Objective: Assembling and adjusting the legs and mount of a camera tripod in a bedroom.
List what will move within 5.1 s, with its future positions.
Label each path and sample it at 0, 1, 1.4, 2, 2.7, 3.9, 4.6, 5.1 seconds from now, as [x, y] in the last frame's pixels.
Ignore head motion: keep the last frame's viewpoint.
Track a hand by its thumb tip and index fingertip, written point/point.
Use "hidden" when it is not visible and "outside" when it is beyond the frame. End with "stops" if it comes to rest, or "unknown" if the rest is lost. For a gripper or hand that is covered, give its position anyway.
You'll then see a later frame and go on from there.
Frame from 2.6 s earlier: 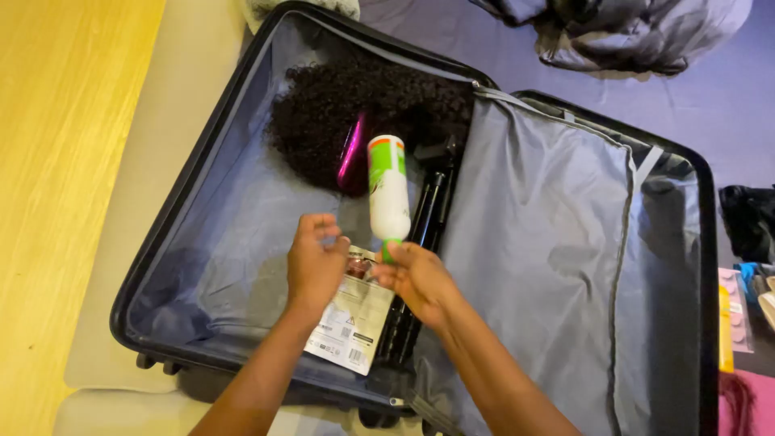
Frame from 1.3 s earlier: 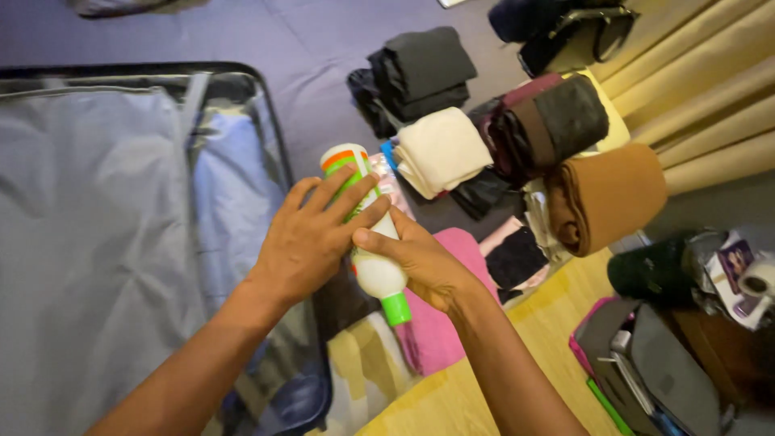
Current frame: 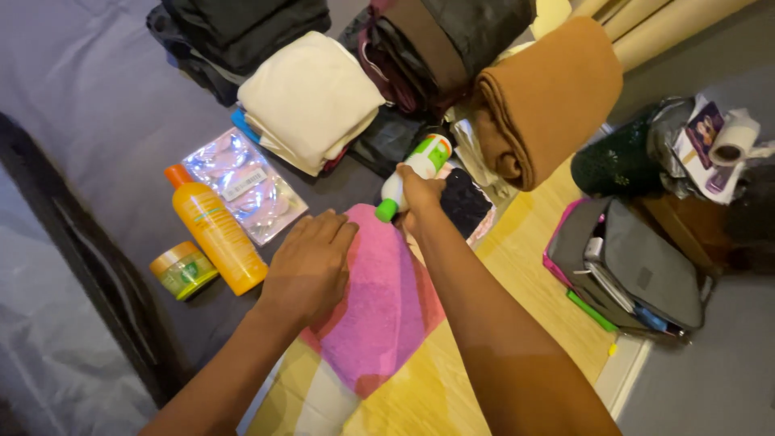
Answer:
white bottle with green cap: [415, 173] [424, 158] stops
Energizer box: outside outside outside outside outside outside [201, 398] [380, 260]
left hand: [341, 262]/[353, 228] outside outside outside outside unknown
right hand: [399, 164]/[426, 175] outside outside outside outside outside [184, 411]/[177, 363] [398, 248]/[396, 224]

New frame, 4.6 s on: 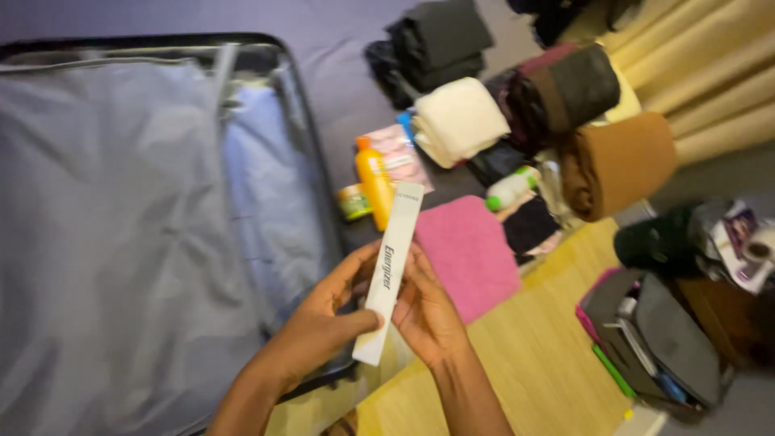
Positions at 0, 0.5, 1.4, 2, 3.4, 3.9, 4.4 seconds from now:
Energizer box: [389, 272] [472, 247] [502, 233] stops
left hand: [380, 320]/[385, 245] [474, 268]/[462, 256] [457, 239]/[453, 230] outside outside outside outside
right hand: [410, 259]/[397, 237] [497, 234]/[498, 217] [457, 205]/[457, 191] [159, 252]/[154, 242] outside outside outside

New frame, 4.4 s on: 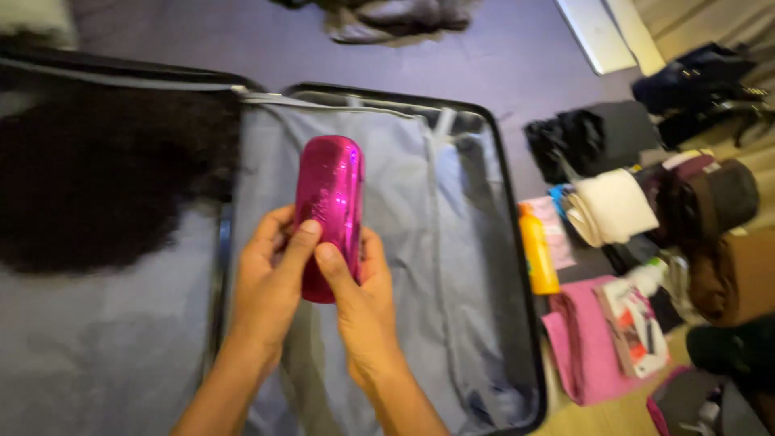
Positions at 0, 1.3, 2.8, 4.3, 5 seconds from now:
shiny pink case: [329, 216] [645, 190] [655, 188] stops
left hand: [306, 224]/[310, 210] [654, 221]/[643, 195] [339, 210]/[340, 198] [280, 288]/[257, 270] [279, 279]/[257, 274]
right hand: [329, 248]/[334, 228] [649, 201]/[648, 195] [487, 198]/[474, 188] [289, 231]/[286, 222] [282, 241]/[272, 237]

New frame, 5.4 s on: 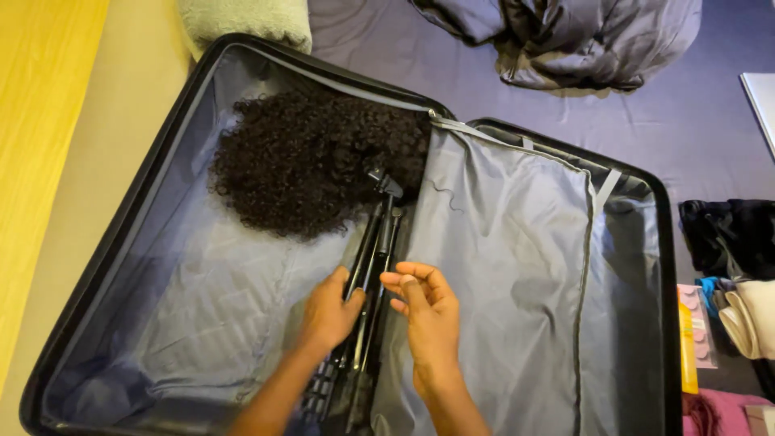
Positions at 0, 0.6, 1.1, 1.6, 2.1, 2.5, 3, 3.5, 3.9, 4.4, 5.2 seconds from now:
black camera tripod: [362, 297] [336, 343] [351, 390] [428, 426] outside outside outside outside outside hidden hidden
left hand: [360, 289]/[347, 283] [326, 341]/[332, 344] [313, 417]/[324, 408] outside/[392, 435] outside outside outside outside outside unknown
right hand: [408, 277]/[398, 269] [416, 286]/[415, 272] [430, 326]/[437, 306] [493, 360]/[489, 320] [628, 404]/[590, 322] outside/[706, 355] outside outside outside unknown

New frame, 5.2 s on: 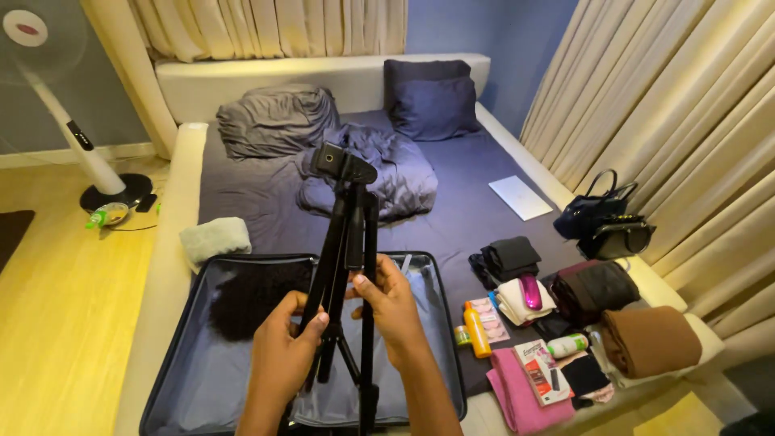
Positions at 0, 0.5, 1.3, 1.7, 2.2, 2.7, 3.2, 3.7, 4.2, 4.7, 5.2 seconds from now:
black camera tripod: [346, 279] [333, 254] [291, 229] [307, 228] [354, 208] [364, 205] [386, 219] [393, 236] [375, 226] [371, 230] [379, 227]
left hand: [322, 316]/[319, 315] [310, 270]/[304, 292] [240, 218]/[223, 251] [277, 234]/[257, 248] [339, 237]/[314, 232] [370, 240]/[345, 232] [346, 270]/[336, 251] [316, 304]/[294, 264] [304, 312]/[280, 258] [271, 289]/[274, 252] [286, 276]/[290, 256]
right hand: [356, 277]/[355, 269] [346, 247]/[346, 233] [312, 220]/[321, 197] [367, 208]/[367, 178] [421, 161]/[404, 156] [427, 174]/[428, 165] [455, 189]/[452, 185] [466, 193]/[458, 193] [439, 179]/[430, 177] [451, 186]/[438, 183] [412, 208]/[418, 203]

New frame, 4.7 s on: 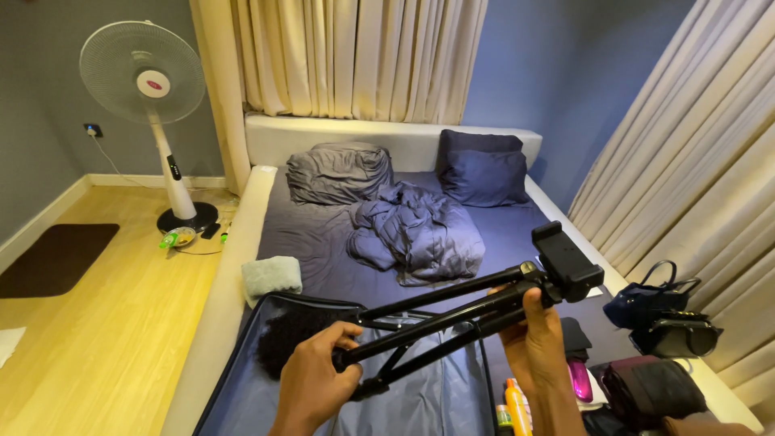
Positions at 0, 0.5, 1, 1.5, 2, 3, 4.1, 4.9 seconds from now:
black camera tripod: [451, 323] [462, 325] [482, 356] [516, 370] [524, 375] [482, 372] [465, 343] [475, 431]
left hand: [353, 366]/[357, 328] [373, 361]/[376, 340] [372, 381]/[373, 348] [409, 376]/[393, 338] [416, 365]/[396, 343] [343, 339]/[354, 344] [206, 323]/[211, 321] [201, 342]/[212, 330]
right hand: [534, 293]/[518, 283] [495, 311]/[499, 304] [563, 340]/[517, 311] [599, 347]/[557, 341] [603, 342]/[565, 341] [563, 348]/[540, 347] [561, 313]/[534, 313] [620, 432]/[579, 425]

